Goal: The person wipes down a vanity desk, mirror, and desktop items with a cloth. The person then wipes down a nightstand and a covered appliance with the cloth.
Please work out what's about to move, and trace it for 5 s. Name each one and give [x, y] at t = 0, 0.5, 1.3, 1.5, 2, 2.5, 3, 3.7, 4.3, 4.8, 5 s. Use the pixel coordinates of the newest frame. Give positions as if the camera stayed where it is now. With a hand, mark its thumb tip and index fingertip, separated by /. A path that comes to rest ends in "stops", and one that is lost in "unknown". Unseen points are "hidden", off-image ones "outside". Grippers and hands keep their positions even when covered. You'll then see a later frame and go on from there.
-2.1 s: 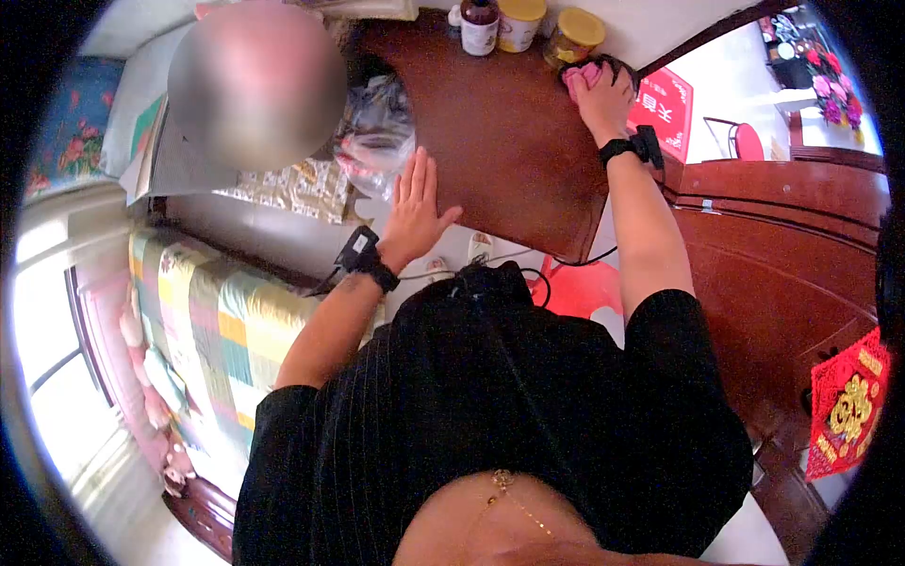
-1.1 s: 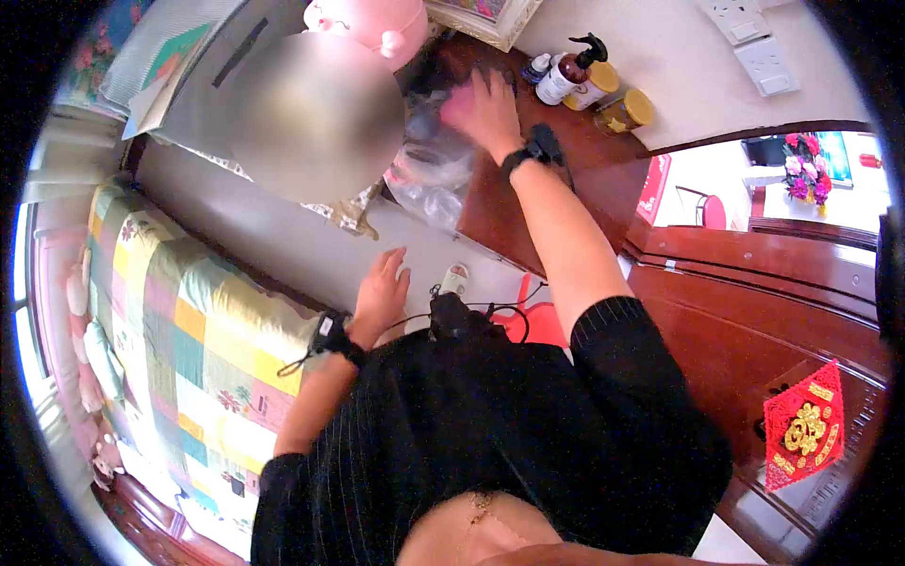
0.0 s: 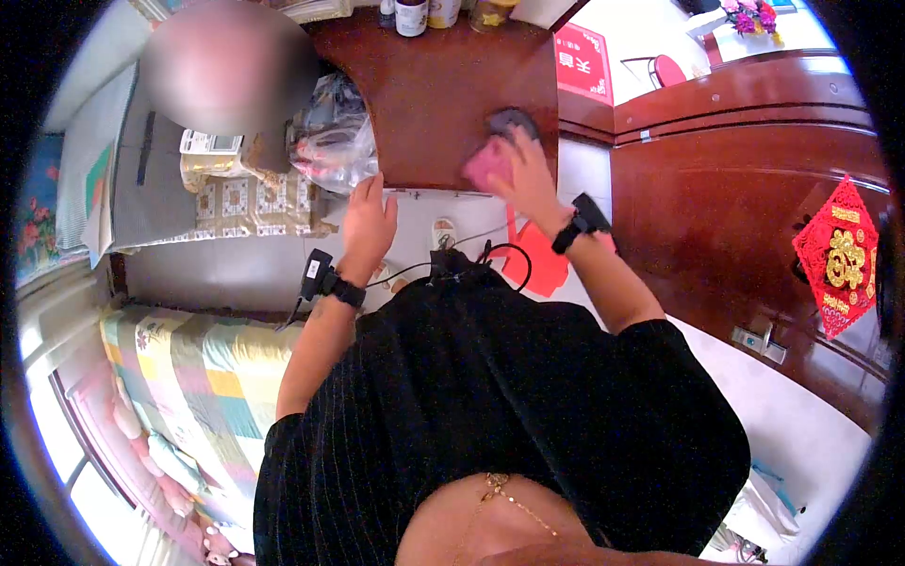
pink and dark gray cleaning cloth: [498, 153] [428, 55] [486, 171] [404, 173] [482, 96] [483, 82] [492, 95] [495, 101] [493, 102] [415, 142] [432, 159]
clear plastic bag: [337, 146] [337, 146] [337, 146] [337, 146] [337, 146] [330, 154] [346, 152] [339, 164] [335, 166] [328, 163] [334, 149]
left hand: [389, 197]/[378, 173] [392, 194]/[382, 172] [390, 202]/[379, 176] [375, 220]/[363, 199] [356, 179]/[338, 167] [282, 196]/[281, 191] [352, 177]/[348, 163] [367, 181]/[362, 178] [302, 191]/[286, 168] [255, 123]/[261, 102] [262, 83]/[269, 75]
right hand: [491, 176]/[501, 138] [424, 65]/[442, 36] [503, 202]/[477, 167] [423, 202]/[392, 168] [480, 106]/[485, 76] [482, 89]/[489, 61] [490, 103]/[498, 75] [490, 109]/[500, 81] [489, 110]/[500, 82] [417, 156]/[416, 121] [435, 175]/[429, 139]

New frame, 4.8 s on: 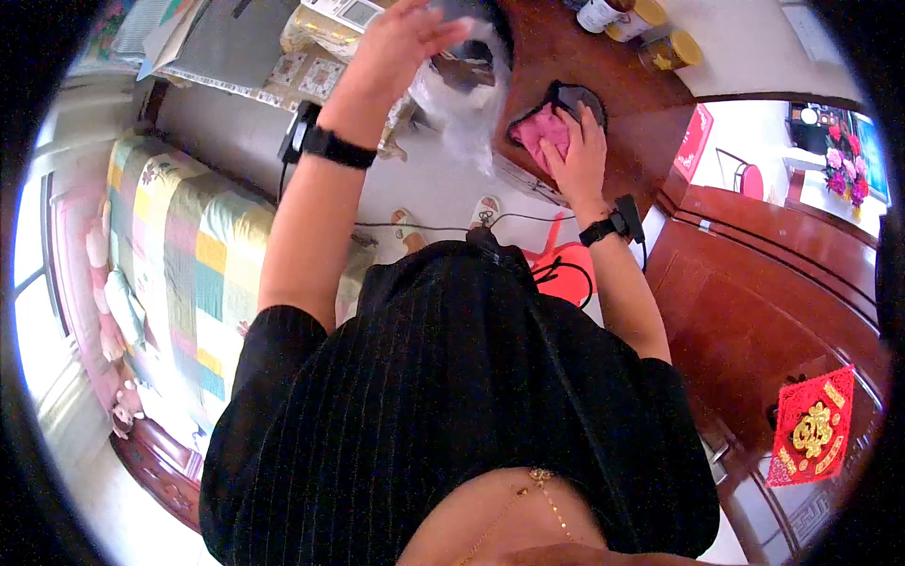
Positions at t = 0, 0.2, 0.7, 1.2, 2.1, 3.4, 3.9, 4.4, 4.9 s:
pink and dark gray cleaning cloth: [550, 127] [558, 152] [621, 183] [573, 198] [297, 90] [255, 100] [196, 120] [200, 82] [153, 67]
clear plastic bag: [458, 96] [472, 87] [455, 84] [436, 72] stops
left hand: [427, 14]/outside outside outside [301, 135]/[319, 132] [314, 93]/[303, 81] [254, 111]/[253, 92] [198, 119]/[200, 117] [199, 86]/[199, 76] [152, 63]/[157, 51]
right hand: [545, 140]/[564, 110] [551, 168]/[565, 133] [615, 189]/[641, 178] [574, 188]/[588, 176] [499, 130]/[501, 114] [258, 64]/[271, 56] [176, 50]/[179, 39] [162, 33]/[170, 14] [204, 37]/[221, 32]

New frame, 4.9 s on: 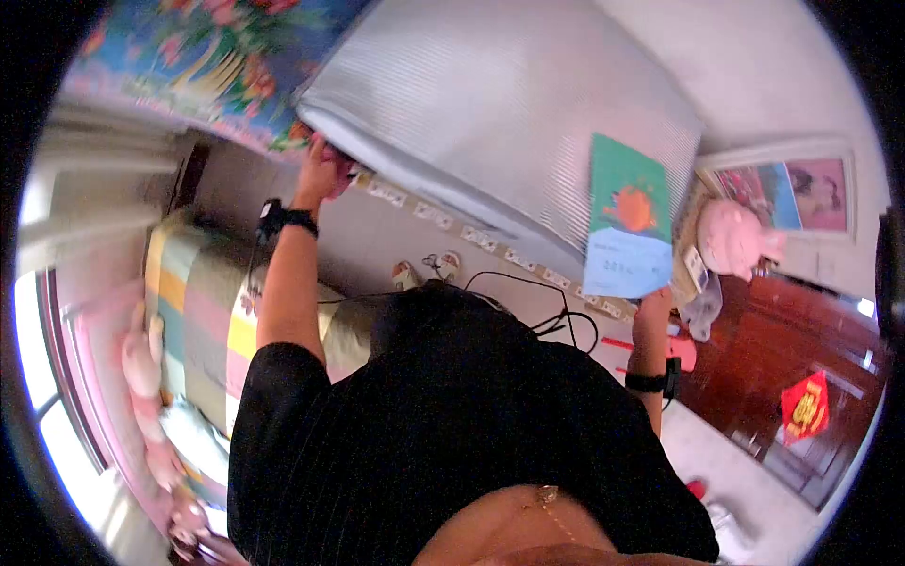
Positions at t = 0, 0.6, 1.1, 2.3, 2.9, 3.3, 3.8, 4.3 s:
pink and dark gray cleaning cloth: [338, 167] [316, 183] [347, 195] hidden [304, 172] [383, 237] [356, 178] [324, 159]
gray striped storage bag: [502, 120] [486, 116] [497, 135] hidden [544, 151] [530, 134] [521, 120] [496, 146]
left hand: [336, 159]/[341, 138] [322, 144]/[321, 128] [350, 176]/[353, 176] [408, 37]/[414, 23] [316, 191]/[316, 171] [363, 194]/[347, 163] [354, 140]/[346, 132] [309, 145]/[301, 129]
right hand: [649, 273]/[644, 264] [654, 233]/[647, 238] unknown

